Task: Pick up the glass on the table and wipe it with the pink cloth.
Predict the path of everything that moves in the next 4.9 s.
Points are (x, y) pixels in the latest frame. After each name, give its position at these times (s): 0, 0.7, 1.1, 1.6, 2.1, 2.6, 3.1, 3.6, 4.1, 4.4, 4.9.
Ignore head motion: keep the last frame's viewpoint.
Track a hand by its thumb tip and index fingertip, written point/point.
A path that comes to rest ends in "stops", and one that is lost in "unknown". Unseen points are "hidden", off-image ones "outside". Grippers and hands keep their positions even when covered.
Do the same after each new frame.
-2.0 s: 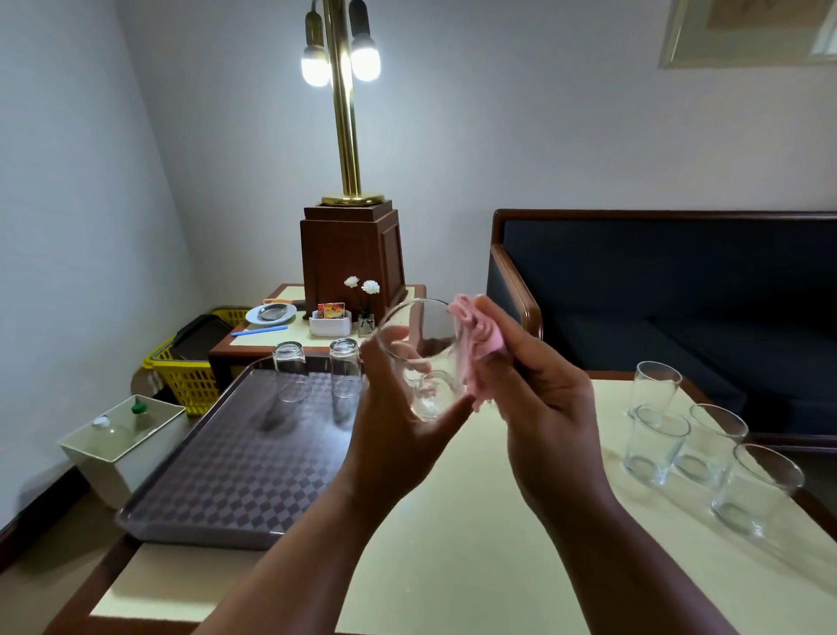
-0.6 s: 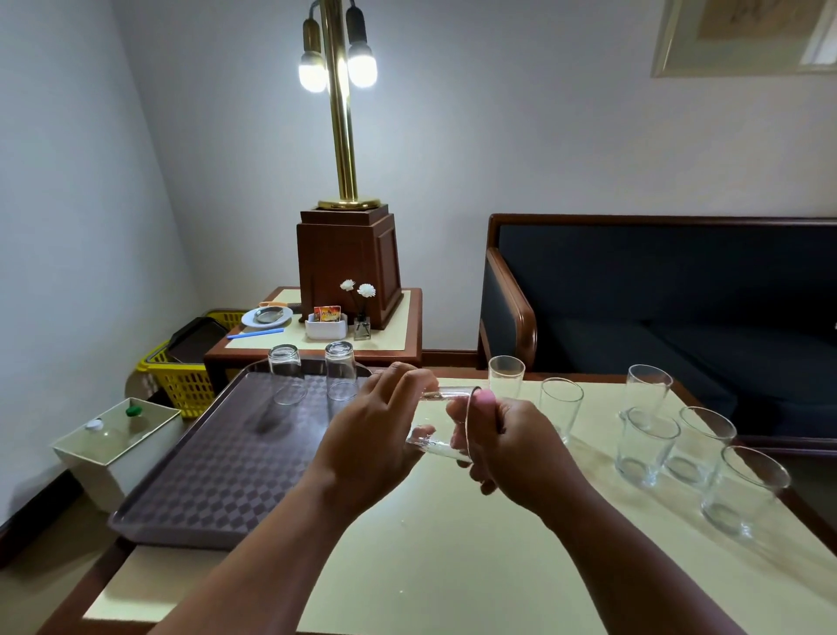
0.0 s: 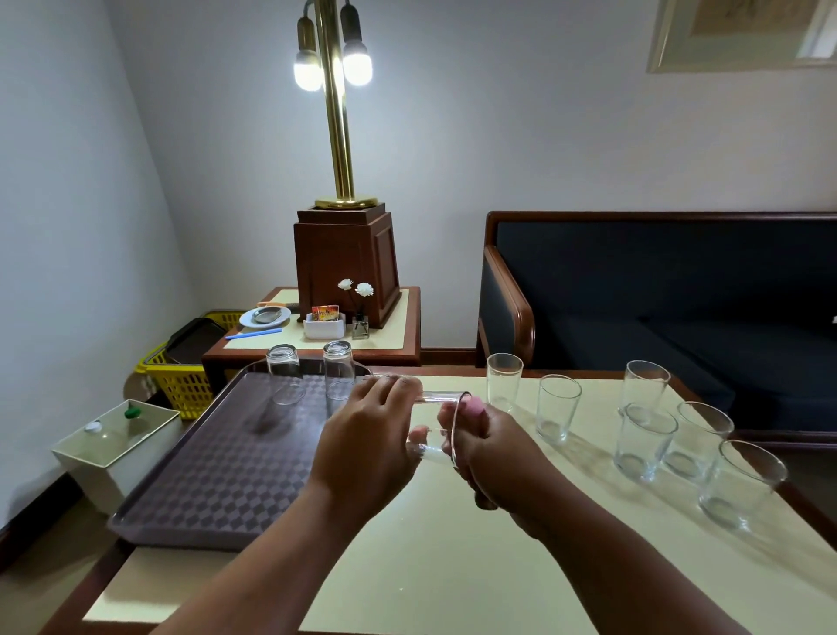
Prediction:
pink cloth: (472, 412) (436, 410) (435, 405) (434, 418) (429, 418) (430, 400) (467, 390) (474, 387) (458, 391) (482, 387) (481, 386)
clear drinking glass: (433, 426) (421, 442) (421, 436) (422, 449) (418, 454) (402, 429) (425, 400) (431, 397) (428, 421) (438, 401) (445, 411)
left hand: (422, 427)/(414, 389) (422, 454)/(419, 396) (424, 451)/(419, 385) (429, 483)/(433, 416) (432, 484)/(425, 418) (428, 453)/(410, 396) (427, 409)/(401, 369) (437, 406)/(416, 361) (445, 433)/(428, 367) (444, 399)/(418, 357) (449, 429)/(433, 363)
right hand: (443, 408)/(433, 421) (429, 413)/(425, 407) (432, 401)/(427, 398) (437, 415)/(427, 413) (426, 414)/(417, 420) (426, 398)/(420, 405) (441, 384)/(433, 376) (453, 381)/(444, 374) (451, 389)/(448, 386) (456, 389)/(445, 382) (463, 390)/(458, 387)

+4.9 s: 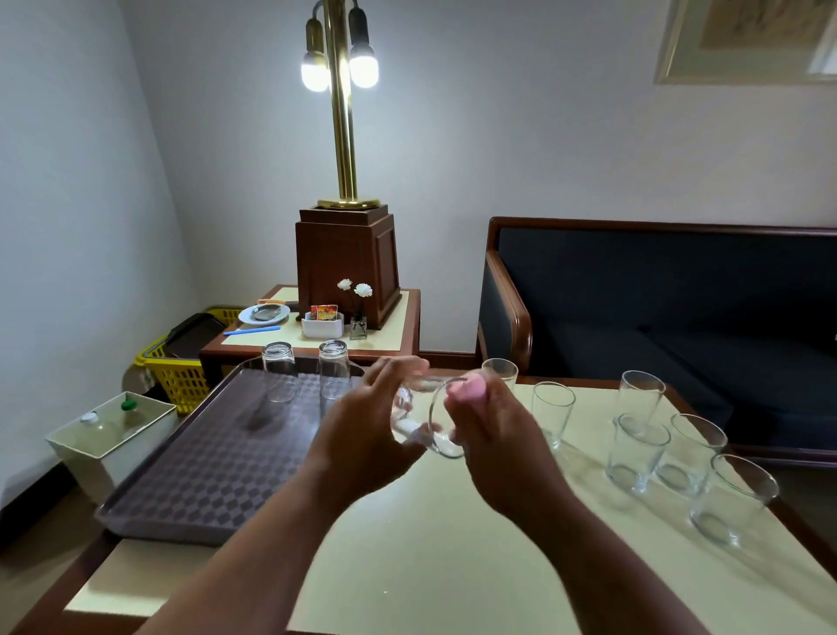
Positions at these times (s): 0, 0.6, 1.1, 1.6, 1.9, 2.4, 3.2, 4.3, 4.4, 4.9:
pink cloth: (468, 390) (449, 390) (473, 376) (467, 390) (466, 393) (447, 392) (451, 397) (455, 408) (465, 401) (457, 399)
clear drinking glass: (433, 414) (421, 405) (382, 392) (437, 421) (440, 421) (429, 426) (426, 427) (432, 432) (449, 445) (449, 443)
left hand: (436, 432)/(423, 365) (389, 378)/(447, 414) (414, 418)/(377, 371) (464, 454)/(441, 405) (465, 454)/(442, 407) (453, 457)/(431, 407) (452, 459)/(433, 403) (454, 465)/(433, 413) (465, 483)/(452, 422) (466, 481)/(460, 402)
right hand: (450, 393)/(445, 390) (443, 402)/(440, 382) (455, 375)/(475, 330) (458, 394)/(445, 380) (461, 400)/(447, 388) (444, 406)/(433, 390) (445, 402)/(434, 388) (450, 404)/(445, 403) (464, 400)/(452, 394) (456, 401)/(444, 387)

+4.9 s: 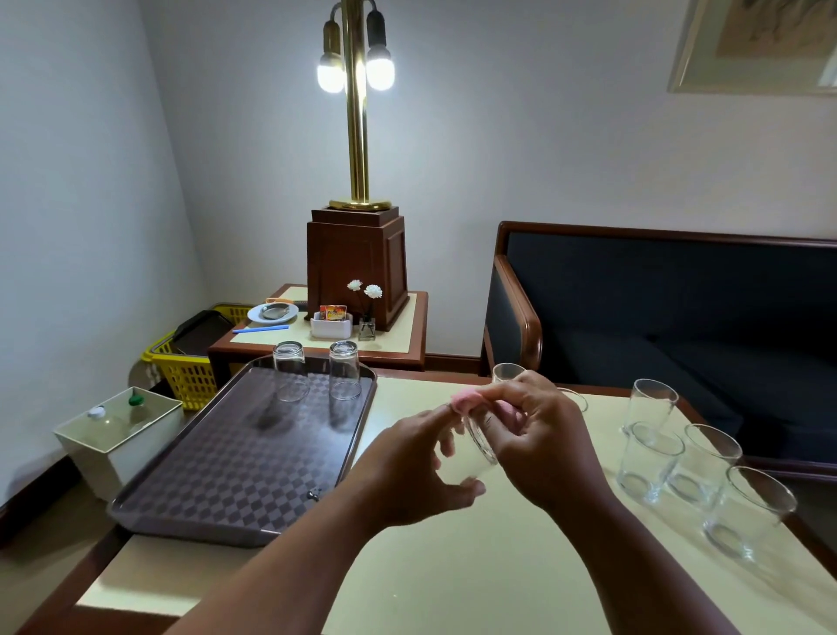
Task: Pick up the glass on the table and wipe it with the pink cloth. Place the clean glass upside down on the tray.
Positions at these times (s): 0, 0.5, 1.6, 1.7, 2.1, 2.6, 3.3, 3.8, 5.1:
pink cloth: (476, 403) (471, 403) (466, 408) (469, 415) (470, 409) (475, 401) (418, 471) (363, 492) (372, 419)
clear drinking glass: (466, 448) (449, 429) (443, 428) (445, 437) (443, 435) (458, 440) (357, 441) (265, 438) (269, 368)
left hand: (483, 487)/(477, 407) (476, 465)/(450, 413) (468, 462)/(442, 410) (469, 473)/(448, 417) (468, 469)/(445, 414) (483, 476)/(460, 418) (363, 418)/(363, 436) (286, 437)/(257, 433) (277, 353)/(299, 342)
right hand: (475, 405)/(464, 391) (471, 404)/(463, 392) (465, 410)/(460, 398) (466, 412)/(463, 408) (467, 410)/(460, 399) (479, 405)/(467, 394) (418, 468)/(424, 472) (343, 523)/(369, 469) (362, 437)/(377, 400)

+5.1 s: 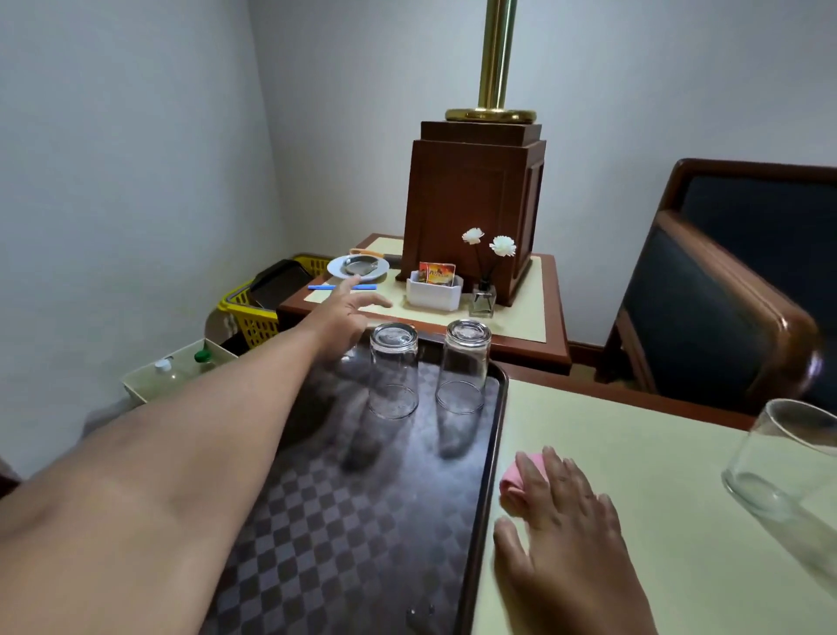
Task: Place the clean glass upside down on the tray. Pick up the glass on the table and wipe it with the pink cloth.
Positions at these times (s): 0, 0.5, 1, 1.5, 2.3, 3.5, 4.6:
pink cloth: (521, 474) (522, 479) (522, 480) (522, 480) (522, 479) outside hidden
clear drinking glass: (351, 348) (353, 369) (338, 333) (331, 335) stops
clear drinking glass: (394, 369) (394, 369) (394, 369) (394, 369) (393, 344) (398, 354) (398, 354)
clear drinking glass: (779, 458) (779, 458) (779, 458) (779, 458) (779, 458) (779, 458) outside
left hand: (362, 327)/(395, 314) (374, 342)/(370, 336) (346, 342)/(324, 326) (342, 323)/(296, 285) (413, 370)/(374, 346) (757, 570)/(710, 496) unknown
right hand: (505, 509)/(526, 435) (502, 504)/(531, 436) (500, 506)/(530, 437) (499, 506)/(529, 437) (500, 507)/(529, 438) outside unknown

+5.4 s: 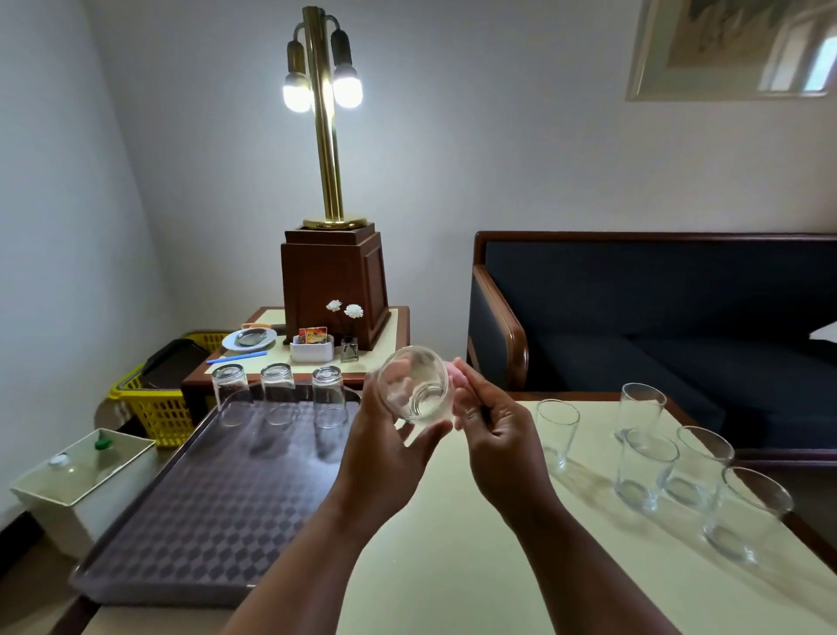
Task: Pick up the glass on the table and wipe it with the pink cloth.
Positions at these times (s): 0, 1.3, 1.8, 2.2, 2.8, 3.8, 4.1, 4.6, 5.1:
pink cloth: (456, 380) (468, 359) (490, 370) (498, 376) (485, 376) (498, 374) (488, 390) (482, 371) (480, 382)
clear drinking glass: (417, 386) (430, 379) (444, 385) (459, 397) (440, 387) (446, 393) (444, 387) (433, 382) (430, 377)
left hand: (447, 423)/(409, 368) (457, 422)/(413, 353) (481, 430)/(435, 370) (495, 441)/(442, 375) (472, 434)/(426, 366) (493, 441)/(428, 359) (488, 428)/(422, 353) (481, 430)/(417, 357) (469, 425)/(407, 345)
right hand: (455, 389)/(449, 357) (469, 376)/(459, 334) (490, 379)/(484, 342) (496, 381)/(488, 351) (477, 389)/(477, 347) (492, 383)/(483, 351) (484, 394)/(475, 357) (477, 387)/(476, 340) (468, 397)/(470, 345)

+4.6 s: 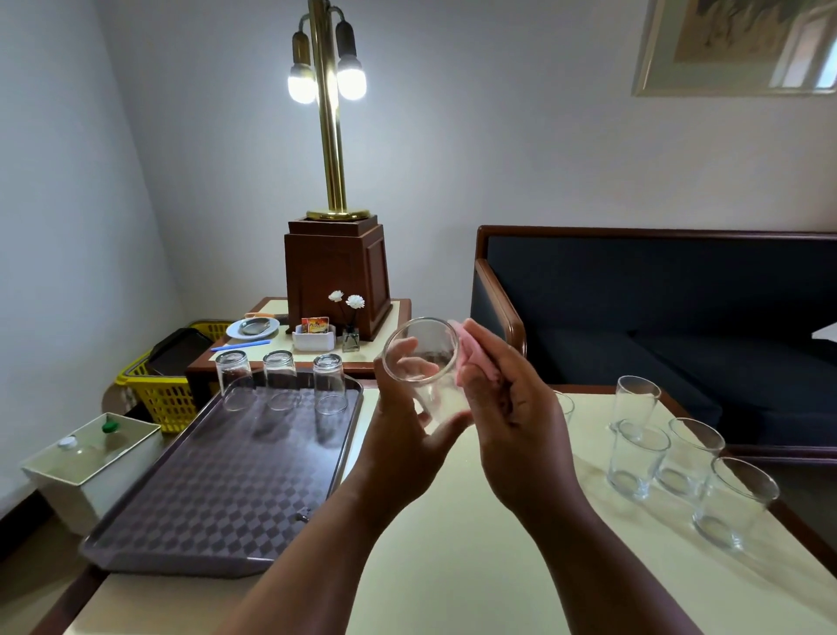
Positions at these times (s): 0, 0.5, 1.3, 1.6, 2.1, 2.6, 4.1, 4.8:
left hand: (472, 412)/(413, 342) (461, 407)/(402, 329) (458, 412)/(406, 328) (478, 415)/(419, 337) (460, 414)/(406, 341) (466, 409)/(407, 335) (456, 393)/(392, 318) (458, 400)/(401, 324)

